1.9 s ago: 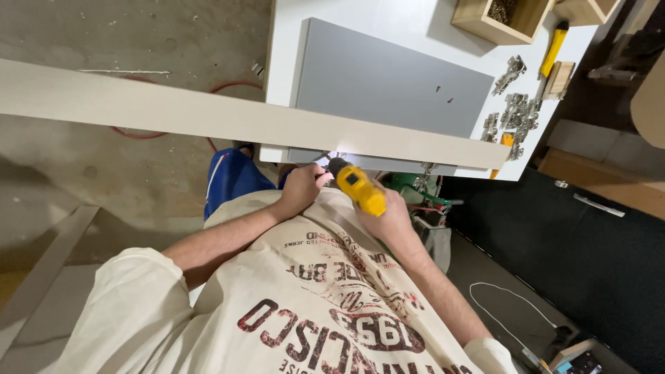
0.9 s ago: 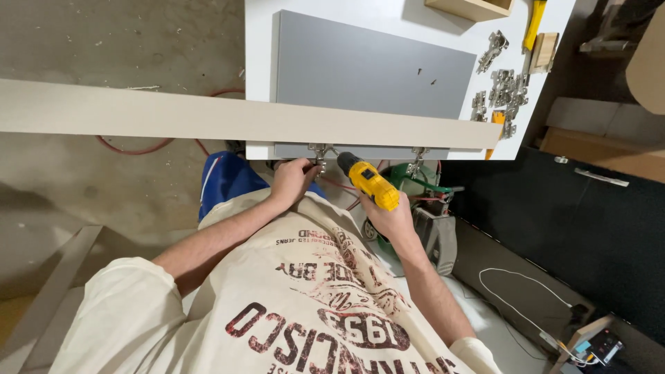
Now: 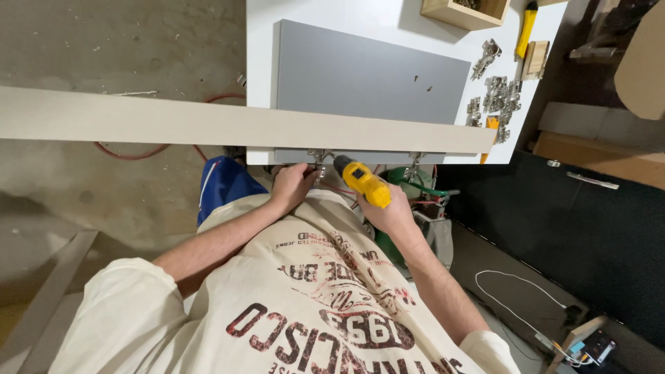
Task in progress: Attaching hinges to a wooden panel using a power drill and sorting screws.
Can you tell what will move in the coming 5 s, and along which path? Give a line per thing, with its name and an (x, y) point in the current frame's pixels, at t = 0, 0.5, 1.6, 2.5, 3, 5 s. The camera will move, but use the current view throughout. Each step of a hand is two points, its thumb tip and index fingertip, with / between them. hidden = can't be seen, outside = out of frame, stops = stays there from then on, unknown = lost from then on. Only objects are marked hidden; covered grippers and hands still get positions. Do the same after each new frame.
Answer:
yellow cordless drill: (362, 180) (368, 204) (458, 233) (474, 270) (527, 200) (549, 163)
long beige wooden strip: (287, 129) (287, 129) (287, 129) (287, 129) (283, 111) outside
left hand: (320, 174)/(311, 177) (318, 170)/(311, 171) (412, 227)/(419, 220) (419, 242)/(424, 230) (343, 155)/(350, 115) outside
right hand: (357, 194)/(366, 197) (359, 218)/(368, 212) (442, 237)/(439, 230) (448, 263)/(450, 265) (509, 190)/(510, 185) (502, 178)/(526, 173)

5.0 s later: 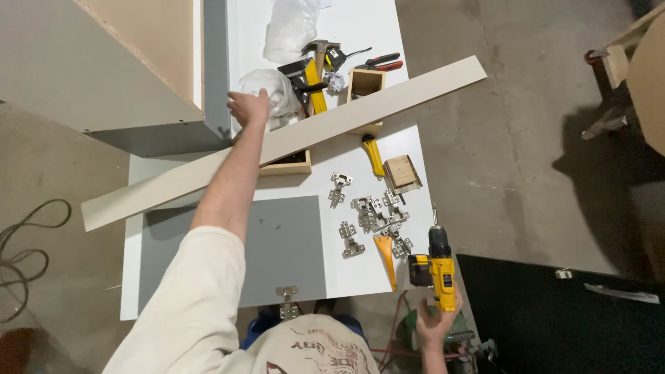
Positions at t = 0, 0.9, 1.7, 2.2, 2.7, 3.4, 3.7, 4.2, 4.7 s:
clear plastic bag of screws: (268, 96) (269, 238) (240, 269) (246, 265) stops
left hand: (265, 92)/(242, 93) (258, 230)/(261, 216) (230, 277)/(235, 270) (235, 273)/(238, 256) (250, 283)/(247, 275) (243, 280)/(243, 272) (249, 280)/(248, 276) (240, 278)/(241, 271) (242, 276)/(239, 275)
right hand: (423, 298)/(453, 287) (285, 230)/(289, 218) (253, 282)/(251, 276) (264, 274)/(255, 259) (270, 288)/(261, 282) (256, 282)/(257, 281) (257, 284)/(258, 277) (252, 282)/(254, 279) (268, 277)/(269, 271)

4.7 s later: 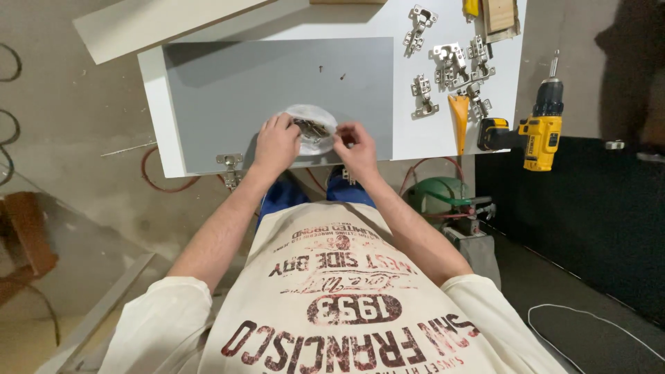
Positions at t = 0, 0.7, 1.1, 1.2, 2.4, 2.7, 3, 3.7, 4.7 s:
left hand: (299, 136)/(297, 135) (304, 132)/(304, 125) (311, 132)/(306, 131) (310, 131)/(306, 130) (312, 132)/(309, 134) (310, 131)/(307, 128) (305, 145)/(306, 141) (289, 120)/(259, 111) (302, 135)/(301, 128)
right hand: (336, 137)/(338, 130) (329, 150)/(327, 146) (329, 146)/(327, 142) (333, 143)/(330, 139) (329, 134)/(328, 136) (332, 135)/(331, 130) (328, 164)/(327, 156) (328, 131)/(344, 114) (314, 131)/(314, 126)

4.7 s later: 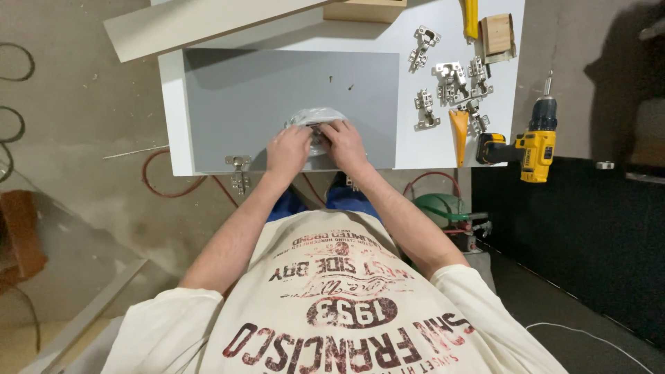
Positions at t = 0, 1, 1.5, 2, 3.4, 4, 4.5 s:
left hand: (309, 139)/(308, 133) (317, 137)/(311, 139) (293, 130)/(285, 116) (295, 136)/(291, 129) (304, 135)/(309, 126) (304, 138)/(305, 118) (305, 143)/(311, 130)
right hand: (321, 136)/(321, 131) (339, 141)/(341, 137) (323, 156)/(319, 135) (327, 156)/(324, 137) (332, 148)/(323, 125) (332, 144)/(332, 120) (334, 151)/(320, 133)

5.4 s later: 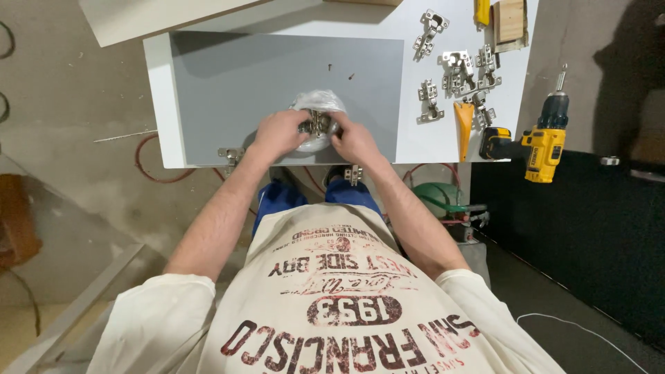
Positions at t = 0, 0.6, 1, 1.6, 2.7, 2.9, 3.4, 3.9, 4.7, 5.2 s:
left hand: (306, 136)/(308, 116) (317, 129)/(310, 122) (321, 121)/(322, 116) (325, 123)/(324, 119) (319, 125)/(321, 124) (324, 129)/(327, 127) (324, 122)/(322, 117) (327, 125)/(327, 122) (328, 127)/(328, 124) (322, 128)/(322, 123)
right hand: (335, 135)/(331, 115) (339, 132)/(338, 114) (340, 132)/(336, 130) (342, 131)/(331, 129) (342, 132)/(335, 123) (338, 134)/(335, 123) (347, 131)/(337, 140) (343, 133)/(336, 143) (334, 130)/(334, 120) (349, 132)/(340, 141)

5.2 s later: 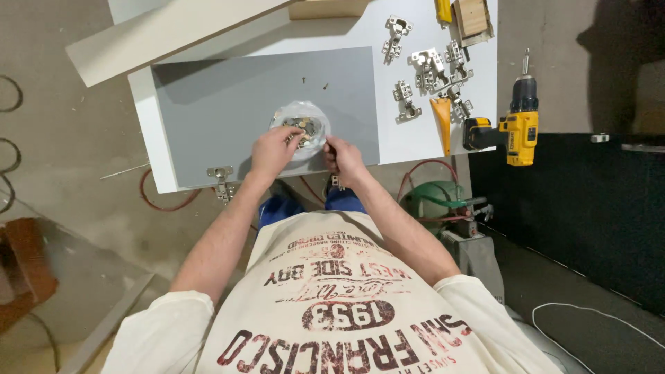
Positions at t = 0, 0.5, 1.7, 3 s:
left hand: (303, 138)/(303, 133) (310, 124)/(314, 113) (317, 116)/(315, 120) (289, 128)/(270, 140)
right hand: (330, 139)/(323, 149) (332, 119)/(334, 114) (329, 120)/(333, 120) (319, 124)/(330, 142)

